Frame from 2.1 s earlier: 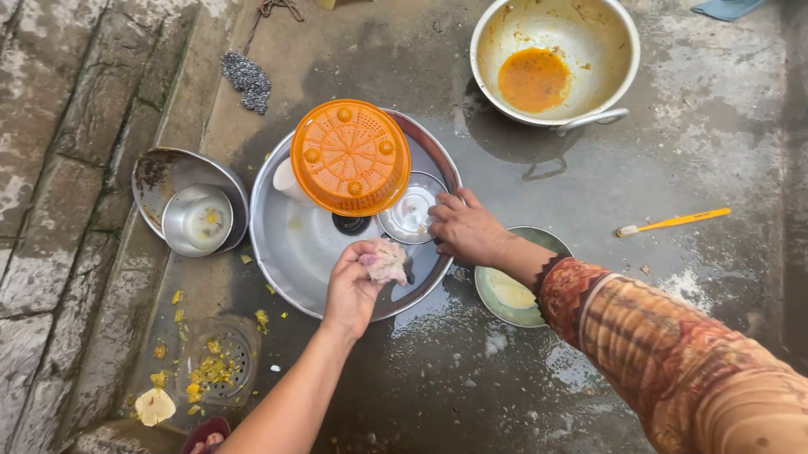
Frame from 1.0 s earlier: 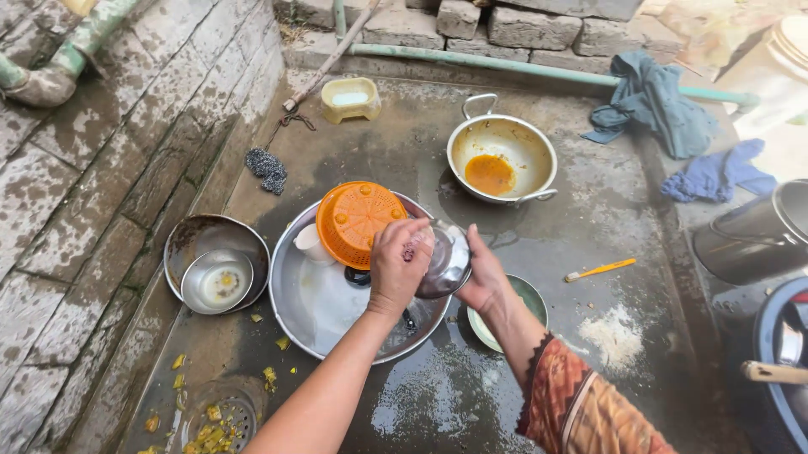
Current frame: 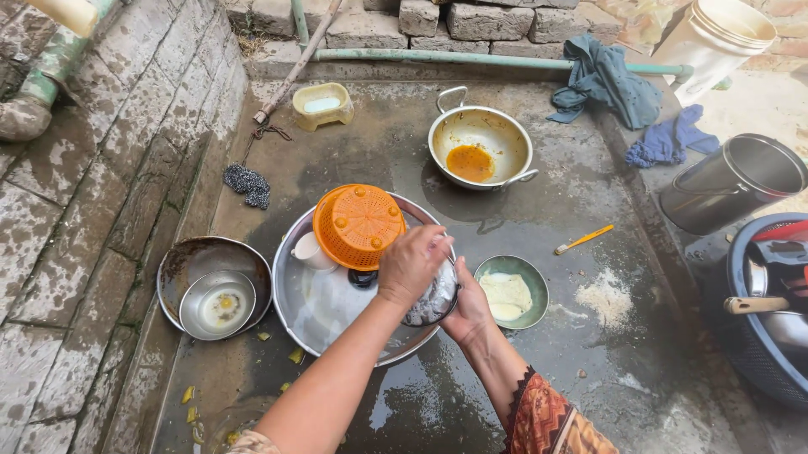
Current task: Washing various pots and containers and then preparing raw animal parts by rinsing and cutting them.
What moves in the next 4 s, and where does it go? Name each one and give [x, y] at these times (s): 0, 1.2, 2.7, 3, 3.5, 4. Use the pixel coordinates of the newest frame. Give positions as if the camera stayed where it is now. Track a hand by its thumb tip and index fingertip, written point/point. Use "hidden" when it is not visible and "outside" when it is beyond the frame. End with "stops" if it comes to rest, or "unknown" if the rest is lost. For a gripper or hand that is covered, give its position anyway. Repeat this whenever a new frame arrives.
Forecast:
pink dishcloth: [442, 246] [439, 267] [427, 243] [455, 280] [446, 256] [458, 269]
small steel bowl: [432, 291] [441, 283] [444, 275] [451, 276] [460, 283] [459, 298]
left hand: [455, 250]/[446, 238] [444, 241]/[437, 245] [427, 224]/[433, 231] [451, 284]/[466, 265] [447, 280]/[463, 263] [460, 289]/[474, 284]
right hand: [463, 258]/[435, 255] [453, 259]/[451, 282] [463, 262]/[449, 245] [478, 254]/[467, 238] [481, 258]/[474, 241] [475, 268]/[466, 250]

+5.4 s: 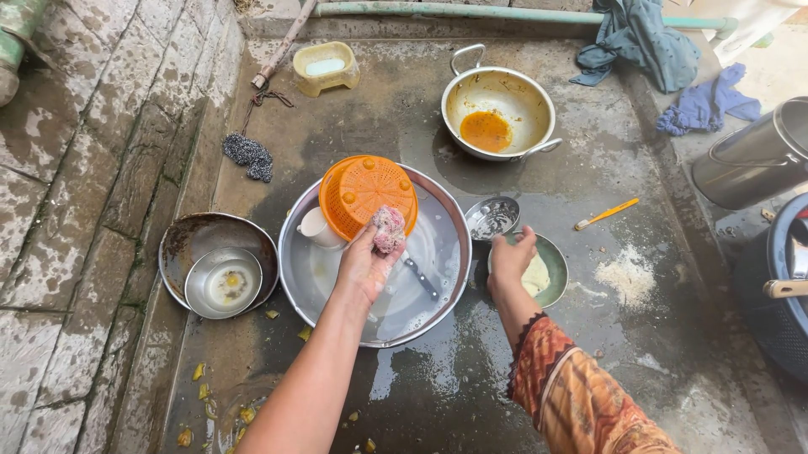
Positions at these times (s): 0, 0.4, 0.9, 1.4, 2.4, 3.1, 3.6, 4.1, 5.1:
pink dishcloth: [388, 231] [391, 240] [394, 245] [438, 237] [429, 246] [436, 244] [411, 225] [441, 241] [423, 235]
black-handled knife: [415, 271] [410, 273] [441, 268] [475, 227] [468, 231] [468, 250] [465, 268] [464, 227] [473, 228]
left hand: [372, 225]/[382, 215] [366, 221]/[384, 220] [383, 228]/[388, 223] [437, 235]/[440, 223] [439, 233]/[415, 242] [433, 231]/[440, 237] [409, 205]/[416, 217] [436, 228]/[441, 229] [419, 219]/[431, 222]
right hand: [499, 238]/[527, 226] [429, 285]/[425, 271] [458, 278]/[467, 283] [456, 252]/[452, 259] [446, 264]/[451, 268] [434, 266]/[442, 271] [425, 270]/[428, 271] [440, 265]/[442, 277] [455, 252]/[443, 239]

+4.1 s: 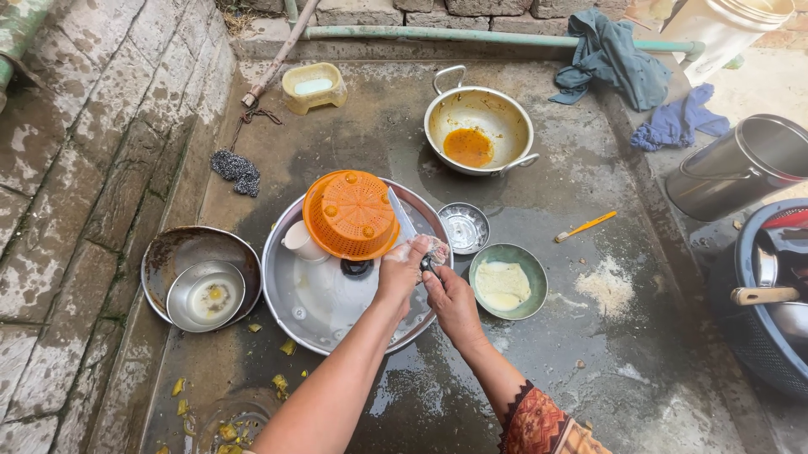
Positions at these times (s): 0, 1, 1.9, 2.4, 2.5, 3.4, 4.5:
pink dishcloth: [427, 251] [408, 245] [417, 252] [443, 275] [442, 275] [427, 272] [354, 264]
black-handled knife: [408, 227] [432, 222] [425, 236] [465, 256] [466, 257] [467, 249] hidden
left hand: [421, 238]/[427, 240] [405, 229]/[416, 233] [433, 243]/[425, 240] [463, 267]/[460, 271] [464, 271]/[461, 273] [442, 270]/[434, 265] [344, 243]/[353, 245]
right hand: [425, 274]/[428, 286] [440, 261]/[428, 248] [468, 244]/[458, 236] [472, 232]/[470, 234] [475, 234]/[472, 236] [466, 259]/[457, 258] unknown

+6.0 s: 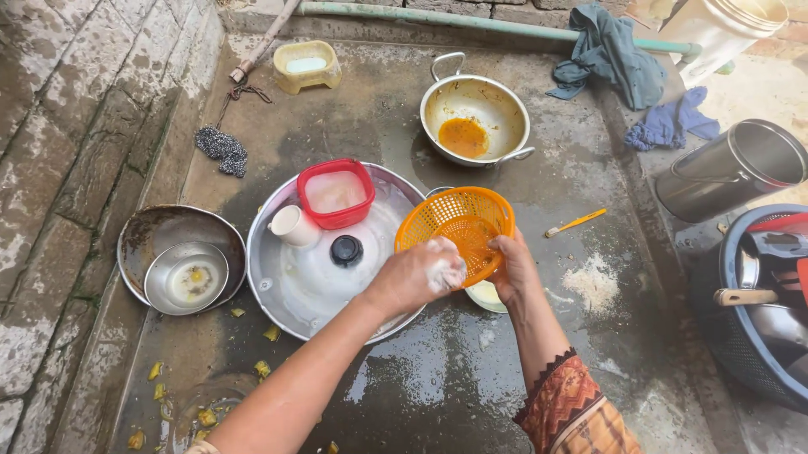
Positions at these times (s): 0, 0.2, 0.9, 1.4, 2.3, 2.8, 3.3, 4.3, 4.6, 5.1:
pink dishcloth: [443, 266] [421, 229] [427, 217] [447, 241] [443, 228] [444, 243] [451, 247] [468, 209] [417, 196] [380, 217]
orange plastic colander: [457, 236] [445, 247] [422, 243] [413, 244] [421, 243] [417, 245] [420, 243] [413, 262] [421, 262] [408, 265]
left hand: [452, 284]/[456, 271] [436, 240]/[422, 205] [430, 237]/[440, 215] [454, 258]/[461, 250] [443, 243]/[449, 228] [452, 271]/[446, 266] [450, 272]/[461, 264] [450, 234]/[467, 210] [422, 210]/[428, 186] [398, 217]/[378, 204]
right hand: [491, 242]/[492, 218] [486, 248]/[483, 222] [472, 227]/[463, 215] [470, 229]/[460, 218] [473, 227]/[463, 211] [473, 230]/[464, 219] [475, 226]/[466, 214] [456, 253]/[455, 222] [456, 259]/[451, 222] [445, 259]/[440, 218]

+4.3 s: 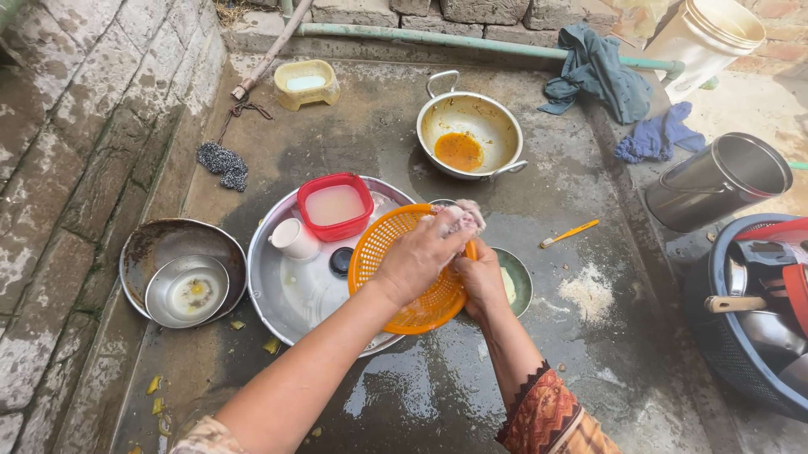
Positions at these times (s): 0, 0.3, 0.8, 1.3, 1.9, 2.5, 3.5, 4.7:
pink dishcloth: [463, 219] [414, 208] [378, 228] [384, 219] [412, 219] [392, 257] [375, 230] [444, 253]
orange plastic colander: [412, 270] [419, 271] [408, 274] [408, 274] [408, 285] [439, 247] [461, 240] [423, 252]
left hand: [447, 244]/[462, 220] [420, 221]/[425, 197] [396, 228]/[377, 216] [400, 229]/[385, 214] [424, 239]/[418, 222] [397, 242]/[381, 242] [379, 238]/[382, 218] [452, 252]/[451, 225]
right hand: [453, 262]/[451, 232] [453, 268]/[447, 232] [442, 268]/[437, 229] [441, 273]/[433, 236] [440, 277]/[429, 244] [471, 262]/[480, 219] [517, 227]/[497, 217] [477, 235]/[466, 216]

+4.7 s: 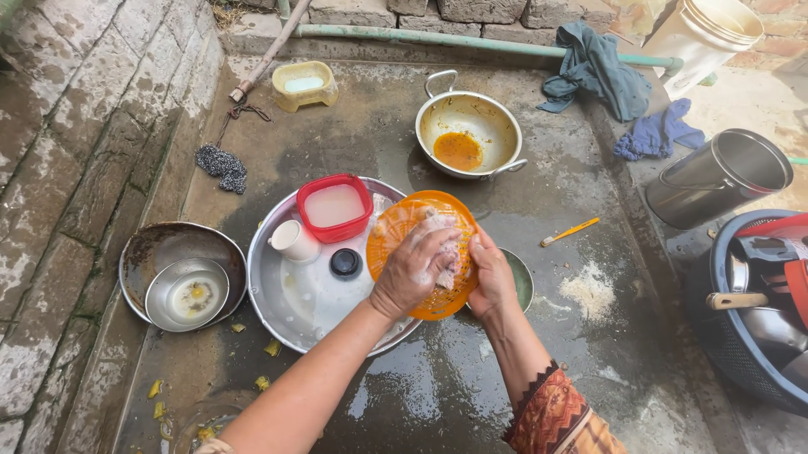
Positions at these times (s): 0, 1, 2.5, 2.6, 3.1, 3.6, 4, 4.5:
pink dishcloth: [444, 255] [445, 244] [449, 249] [450, 248] [449, 247] [445, 250] [423, 213] [438, 228]
orange plastic colander: [423, 253] [429, 272] [430, 257] [430, 256] [429, 252] [444, 239] [426, 244] [432, 262]
left hand: [452, 253]/[451, 227] [446, 227]/[438, 216] [453, 231]/[444, 212] [454, 230]/[445, 212] [455, 239]/[449, 212] [446, 246]/[447, 226] [431, 209]/[424, 195] [434, 209]/[428, 195]
right hand: [477, 236]/[466, 216] [488, 235]/[442, 228] [487, 233]/[448, 235] [486, 233]/[451, 235] [484, 229]/[450, 231] [498, 226]/[473, 234] [469, 234]/[445, 230] [476, 230]/[446, 238]

